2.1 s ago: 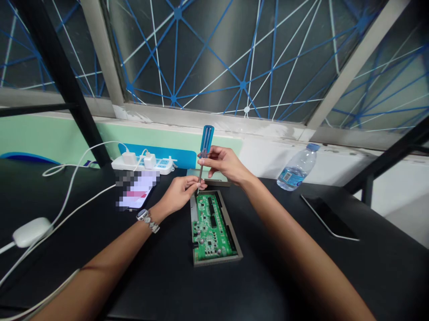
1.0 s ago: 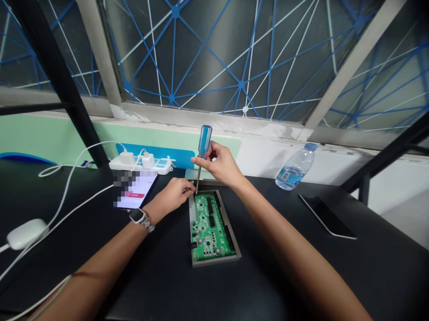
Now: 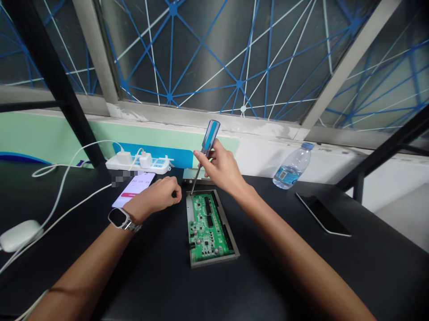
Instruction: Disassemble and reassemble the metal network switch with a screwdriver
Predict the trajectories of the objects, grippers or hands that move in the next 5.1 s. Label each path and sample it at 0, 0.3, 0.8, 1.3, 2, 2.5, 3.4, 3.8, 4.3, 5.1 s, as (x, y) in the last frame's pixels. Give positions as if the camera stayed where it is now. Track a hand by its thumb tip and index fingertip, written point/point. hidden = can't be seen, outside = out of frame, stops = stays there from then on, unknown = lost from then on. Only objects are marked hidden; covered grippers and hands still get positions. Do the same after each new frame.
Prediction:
blue-handled screwdriver: (204, 153) (225, 153) (230, 151) (234, 150) (233, 149) (228, 150) (222, 155) stops
left hand: (177, 197)/(179, 201) (195, 190)/(195, 192) (202, 190)/(202, 192) (203, 191)/(203, 191) (209, 196)/(206, 186) (215, 194)/(215, 192) (213, 191)/(214, 192) (217, 191)/(215, 189) (219, 186)/(219, 187) (222, 186)/(215, 183)
right hand: (196, 153)/(205, 154) (216, 146)/(221, 147) (222, 153)/(231, 144) (225, 150)/(234, 141) (225, 151)/(231, 139) (219, 150)/(223, 141) (214, 159)/(217, 150) (213, 161)/(219, 156) (212, 170)/(217, 168) (217, 171)/(219, 172)

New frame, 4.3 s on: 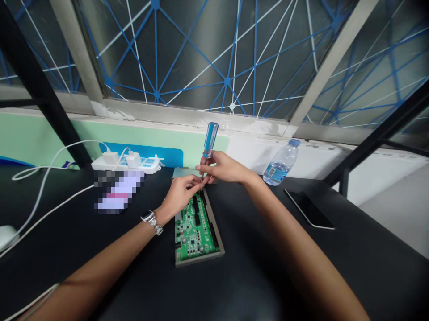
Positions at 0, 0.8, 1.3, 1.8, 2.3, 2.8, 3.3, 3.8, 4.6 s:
right hand: (197, 168)/(202, 165) (202, 169)/(204, 170) (199, 171)/(198, 167) (200, 170)/(201, 170) (197, 171)/(204, 171) (202, 171)/(200, 171) (199, 172)/(204, 171) (202, 172)/(200, 173) (203, 161)/(207, 158)

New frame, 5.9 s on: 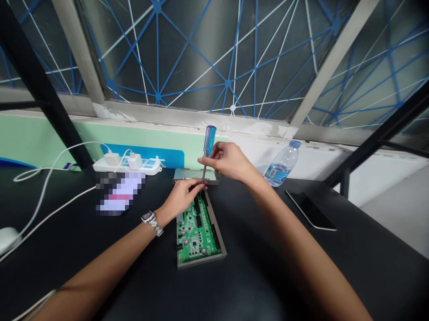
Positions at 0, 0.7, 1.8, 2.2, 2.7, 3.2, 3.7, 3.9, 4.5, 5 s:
blue-handled screwdriver: (206, 156) (205, 156) (204, 158) (205, 158) (241, 146) (251, 186) (245, 189) (241, 191) (234, 194) (243, 192)
open metal network switch with green circuit board: (198, 228) (198, 228) (199, 227) (206, 227) (212, 232) (206, 233) (196, 226) stops
left hand: (204, 184)/(209, 185) (204, 184)/(208, 189) (192, 190)/(197, 193) (192, 191)/(197, 195) (203, 203)/(206, 190) (205, 211)/(209, 191) (183, 203)/(181, 185) (168, 196)/(165, 196) (178, 188)/(175, 192) (192, 190)/(189, 201)
right hand: (202, 161)/(211, 159) (205, 162)/(210, 157) (202, 162)/(210, 158) (200, 163)/(209, 156) (239, 139)/(243, 139) (259, 176)/(260, 180) (241, 186)/(249, 182) (238, 188)/(244, 187) (233, 191)/(238, 192) (242, 189)/(248, 190)

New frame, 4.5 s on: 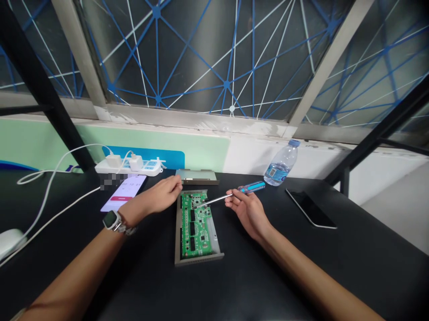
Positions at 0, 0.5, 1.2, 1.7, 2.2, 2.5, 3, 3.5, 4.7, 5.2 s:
blue-handled screwdriver: (234, 193) (243, 191) (245, 191) (245, 189) (236, 152) (202, 135) (188, 153) (186, 155) stops
left hand: (179, 188)/(176, 192) (193, 190)/(190, 201) (193, 188)/(191, 201) (191, 187)/(190, 199) (185, 180)/(184, 189) (183, 184)/(183, 190) (182, 189)/(184, 191) (182, 191)/(183, 192) (187, 183)/(192, 184) (189, 182)/(187, 180)
right hand: (233, 190)/(237, 191) (241, 188)/(247, 189) (244, 188)/(252, 187) (244, 188)/(249, 187) (231, 149)/(237, 153) (192, 136)/(201, 135) (182, 160)/(185, 158) (181, 162)/(183, 159) (185, 171)/(180, 165) (181, 169)/(181, 169)

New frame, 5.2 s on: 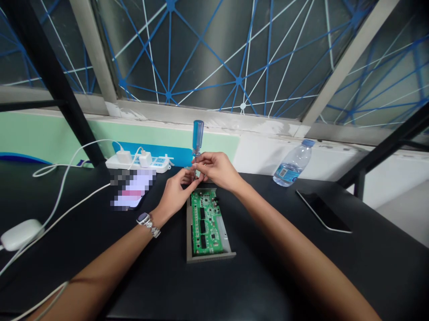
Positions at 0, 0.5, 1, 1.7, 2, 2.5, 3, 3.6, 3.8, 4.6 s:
right hand: (194, 167)/(194, 167) (192, 166)/(198, 166) (196, 167)/(191, 166) (192, 166)/(197, 168) (191, 166)/(190, 162) (195, 165)/(195, 166) (193, 166)/(195, 166) (194, 166)/(193, 167) (194, 164)/(196, 168) (196, 159)/(196, 156)

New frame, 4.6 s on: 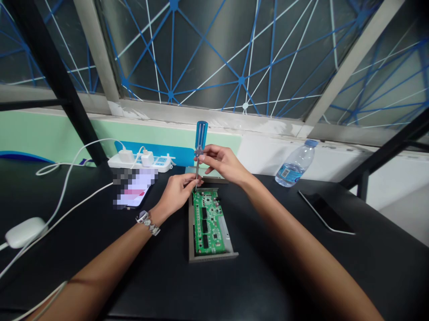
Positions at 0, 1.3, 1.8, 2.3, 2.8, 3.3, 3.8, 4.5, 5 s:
blue-handled screwdriver: (199, 153) (200, 153) (199, 154) (200, 154) (201, 153) (205, 151) (209, 152) (228, 152) (229, 151)
left hand: (200, 180)/(204, 181) (200, 182)/(204, 180) (200, 186)/(202, 180) (199, 185)/(202, 182) (198, 181)/(202, 181) (192, 183)/(192, 183) (176, 198)/(175, 200) (195, 184)/(191, 192) (197, 191)/(195, 194)
right hand: (199, 158)/(198, 156) (197, 157)/(204, 154) (196, 156)/(202, 155) (197, 156)/(204, 155) (198, 156)/(206, 154) (200, 153)/(207, 152) (207, 148)/(212, 147) (227, 141)/(234, 143) (228, 141)/(234, 142)

